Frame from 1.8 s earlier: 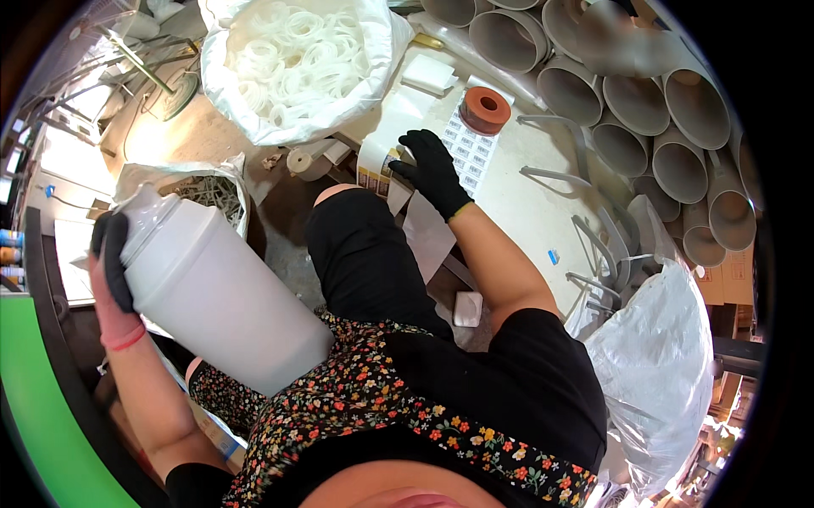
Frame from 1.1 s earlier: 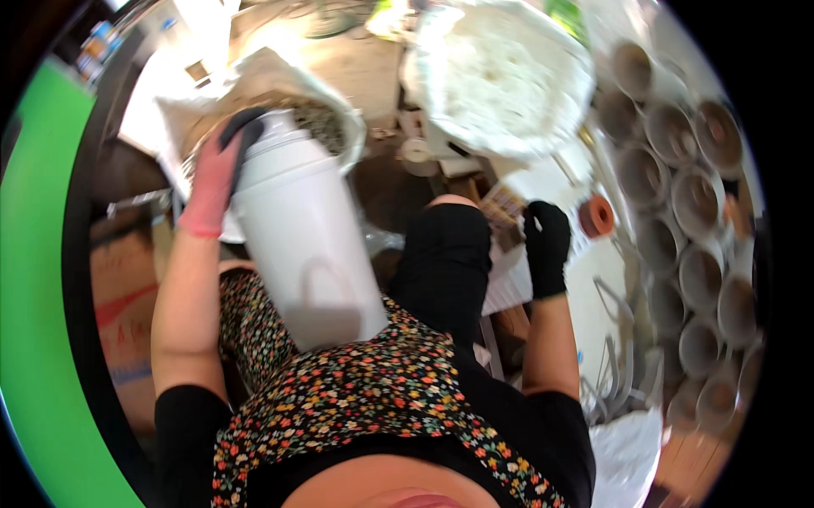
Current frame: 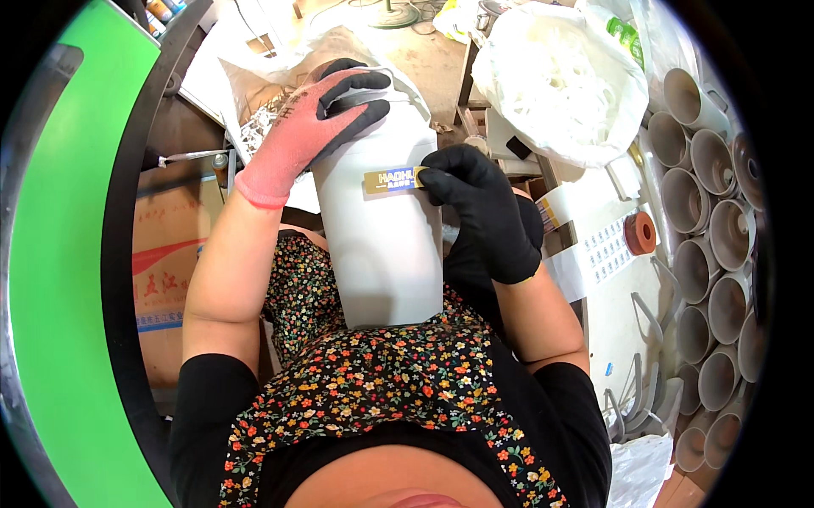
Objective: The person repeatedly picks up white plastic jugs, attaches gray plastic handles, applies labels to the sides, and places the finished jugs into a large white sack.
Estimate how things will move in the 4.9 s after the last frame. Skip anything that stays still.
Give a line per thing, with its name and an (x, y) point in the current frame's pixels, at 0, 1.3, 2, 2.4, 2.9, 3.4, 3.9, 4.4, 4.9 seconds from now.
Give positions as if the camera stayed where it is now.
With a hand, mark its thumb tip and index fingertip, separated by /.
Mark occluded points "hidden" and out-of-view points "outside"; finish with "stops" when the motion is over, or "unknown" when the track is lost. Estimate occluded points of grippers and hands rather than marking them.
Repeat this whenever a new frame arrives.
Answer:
white plastic jug: (379, 210) (435, 178) (421, 179) (384, 185) (374, 235) (359, 246) (390, 250) (299, 311) (263, 331)
gray U-shaped handle: (672, 295) (672, 295) (664, 328) (663, 325) (457, 22) (357, 66) (384, 72) (386, 76) (433, 125)
gold brand label: (393, 180) hidden hidden hidden hidden (378, 171) (388, 192) (399, 214) (409, 235)
left hand: (362, 110)/(379, 81) (307, 49)/(325, 34) (394, 133)/(379, 85) (342, 169)/(339, 114) (326, 229)/(311, 207) (323, 297)/(335, 278) (289, 221)/(273, 152) (329, 185)/(346, 174) (328, 245)/(308, 188)
right hand: (427, 177)/(425, 170) (467, 217)/(484, 182) (649, 312)/(656, 312) (656, 274)/(669, 279) (516, 122)/(479, 113) (429, 157)/(417, 141) (450, 151)/(431, 148) (481, 163)/(443, 155) (502, 208)/(465, 178)

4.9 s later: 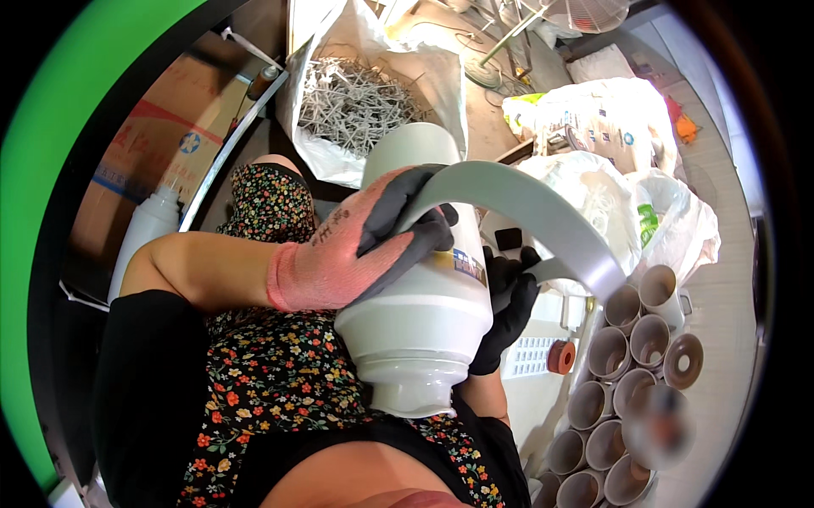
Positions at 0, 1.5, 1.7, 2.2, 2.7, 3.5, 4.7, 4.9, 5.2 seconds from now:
white plastic jug: (415, 279) (670, 424) (668, 424) hidden hidden (669, 406) stops
white plastic jug: (147, 235) (147, 235) (147, 235) (147, 235) (143, 284) (492, 244) (602, 220) (647, 210) (668, 294)
left hand: (416, 229)/(435, 174) (419, 193)/(430, 204) (370, 155)/(388, 155) (209, 213)/(212, 213) (138, 313)/(127, 323) (293, 202)/(294, 165) (355, 168)/(359, 136) (360, 215)/(375, 188) (385, 258)/(380, 191)
right hand: (527, 287)/(514, 250) (679, 395)/(684, 405) (674, 398)/(680, 402) (484, 272)/(480, 259) (424, 279)/(414, 272) (524, 257)/(534, 238) (581, 215)/(600, 211) (582, 161)/(607, 168) (506, 209)/(532, 202)

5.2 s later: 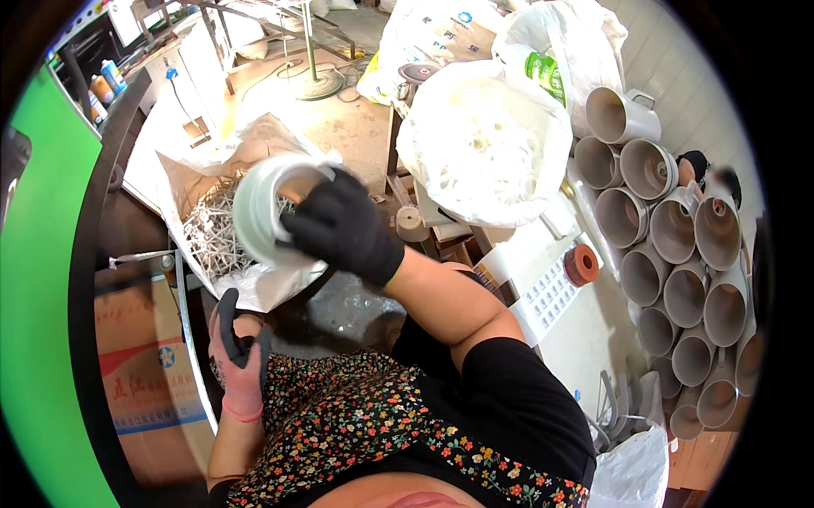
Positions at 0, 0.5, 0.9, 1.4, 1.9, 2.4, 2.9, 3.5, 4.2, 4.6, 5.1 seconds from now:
white plastic jug: (282, 210) (330, 333) (320, 335) (322, 332) (327, 340) (376, 350) (334, 329) (319, 328) (320, 320) (313, 321) (289, 307)
white plastic ring: hidden hidden (479, 177) (341, 338) hidden hidden hidden hidden hidden hidden hidden
strip of gold labels: (491, 276) (491, 276) (491, 276) (491, 276) (491, 276) (491, 276) (491, 276) (491, 276) (487, 273) (508, 251) (523, 253)
small white block: (558, 217) (558, 217) (558, 217) (558, 217) (558, 217) (558, 217) (558, 217) (554, 221) (543, 229) (561, 215) (570, 211)
left hand: (267, 336)/(229, 297) (332, 362)/(307, 318) (323, 367)/(291, 317) (354, 360)/(336, 299) (370, 391)/(382, 335) (345, 335)/(349, 286) (283, 272)/(294, 278) (259, 301)/(260, 288) (255, 290)/(261, 283) (237, 294)/(245, 287) (203, 263)/(213, 253)
right hand: (294, 240)/(287, 224) (424, 187)/(433, 176) (462, 179)/(477, 181) (367, 357)/(347, 345) (399, 385)/(395, 383) (403, 393)/(401, 388) (527, 252)/(529, 239) (546, 221)/(558, 194) (528, 242)/(528, 233) (560, 216)/(556, 208) (491, 286)/(496, 268)

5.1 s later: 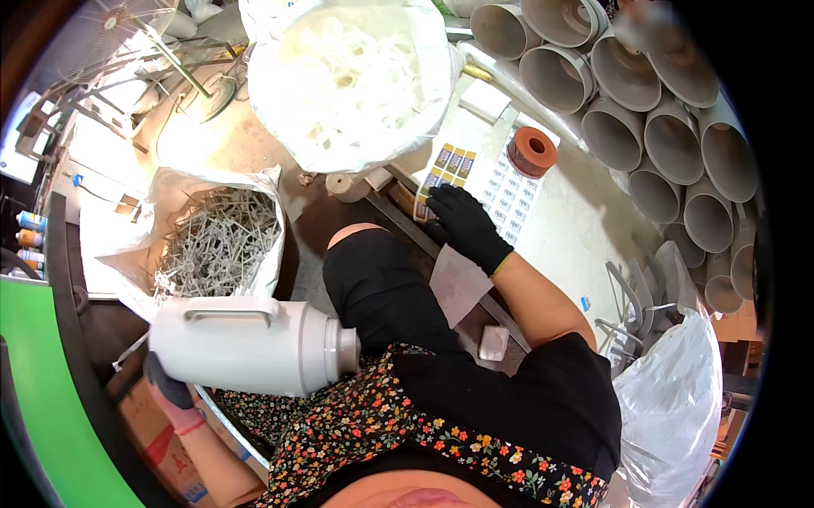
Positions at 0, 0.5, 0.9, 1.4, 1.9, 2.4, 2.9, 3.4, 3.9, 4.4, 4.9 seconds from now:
white plastic jug: (248, 345) (249, 326) (251, 332) (253, 337) (237, 334) (237, 336) (236, 339) (233, 339) (260, 304) (296, 290) (299, 284)
gold brand label: hidden hidden hidden hidden hidden (448, 150) (458, 149) (238, 290) (343, 257) (333, 275) (313, 250)
strip of gold labels: (446, 175) (430, 187) (439, 180) (441, 181) (446, 185) (434, 181) (429, 199) (441, 195) stops
left hand: (158, 356)/(161, 341) (146, 304)/(147, 290) (154, 315)/(162, 306) (153, 326)/(164, 313) (122, 333)/(132, 318) (126, 301)/(134, 287) (130, 313)/(137, 297) (130, 306)/(133, 289) (220, 368)/(233, 346) (277, 354)/(299, 335) (280, 352)/(301, 335)
right hand: (431, 222)/(427, 200) (438, 153)/(448, 138) (469, 121)/(465, 117) (470, 131)/(465, 125) (440, 203)/(437, 182) (449, 146)/(455, 138) (438, 172)/(441, 169) (252, 276)/(248, 266) (351, 252)/(333, 242) (355, 270)/(345, 265) (335, 249)/(334, 250)

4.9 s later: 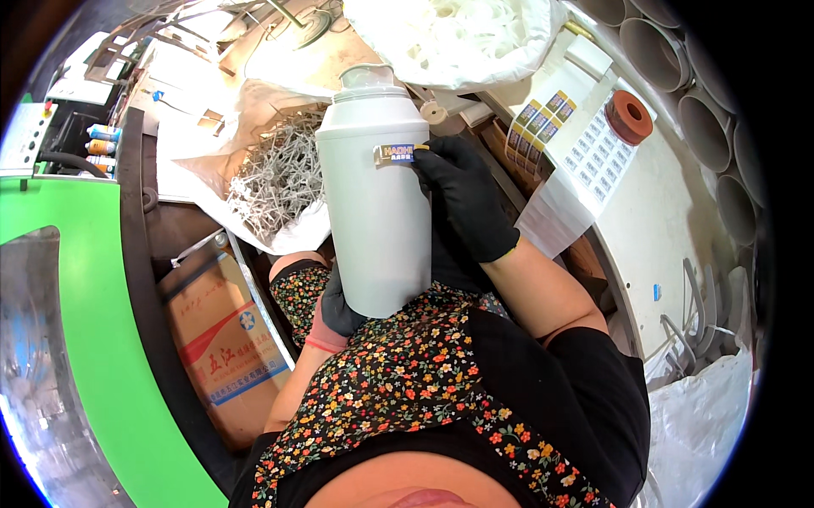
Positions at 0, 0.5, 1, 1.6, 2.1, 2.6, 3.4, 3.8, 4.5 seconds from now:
white plastic jug: (376, 197) (379, 197) (377, 199) (364, 204) (360, 186) (357, 225) (334, 255) (389, 216) (356, 303)
gold brand label: (398, 154) (405, 153) (391, 155) (353, 163) (401, 159) hidden hidden hidden hidden
left hand: (342, 263)/(368, 250) (369, 284)/(361, 256) (342, 264)/(364, 250) (356, 273)/(372, 261) (318, 261)/(319, 240) (242, 228)/(231, 200) (265, 248)/(260, 227) (260, 259)/(268, 235) (355, 472)/(418, 394)
right hand: (422, 156)/(420, 158) (423, 156)/(424, 157) (386, 155)/(417, 97) (558, 196)/(569, 176) (584, 187)/(597, 168) (575, 163)/(577, 156) (304, 230)/(241, 176) (442, 147)/(425, 118) (297, 186)/(291, 169)

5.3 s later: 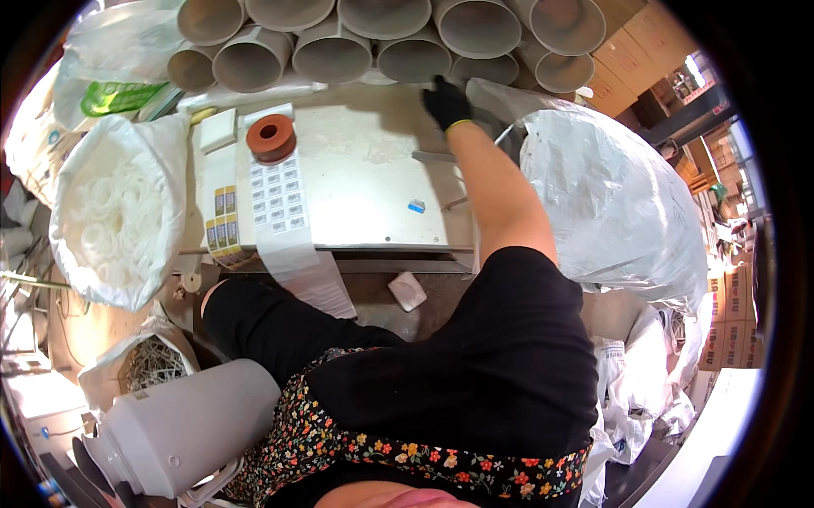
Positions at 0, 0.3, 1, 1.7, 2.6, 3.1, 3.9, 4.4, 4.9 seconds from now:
white plastic jug: (182, 428) (187, 422) (206, 475) outside outside (241, 462) outside (137, 67) (174, 39)
gray U-shaped handle: (478, 114) (493, 120) (52, 354) outside outside outside outside hidden hidden
left hand: (157, 479)/(91, 406) (154, 462)/(80, 398) outside outside outside (178, 487)/(172, 466) (192, 497)/(183, 473) (212, 459)/(208, 441) (272, 507)/(269, 495)
right hand: (423, 90)/(436, 80) (444, 105)/(448, 106) (99, 353)/(89, 356) (133, 436)/(140, 435) (127, 434)/(123, 436) (177, 395)/(170, 397) (206, 402)/(202, 396) (191, 39)/(175, 47) (128, 143)/(119, 148)

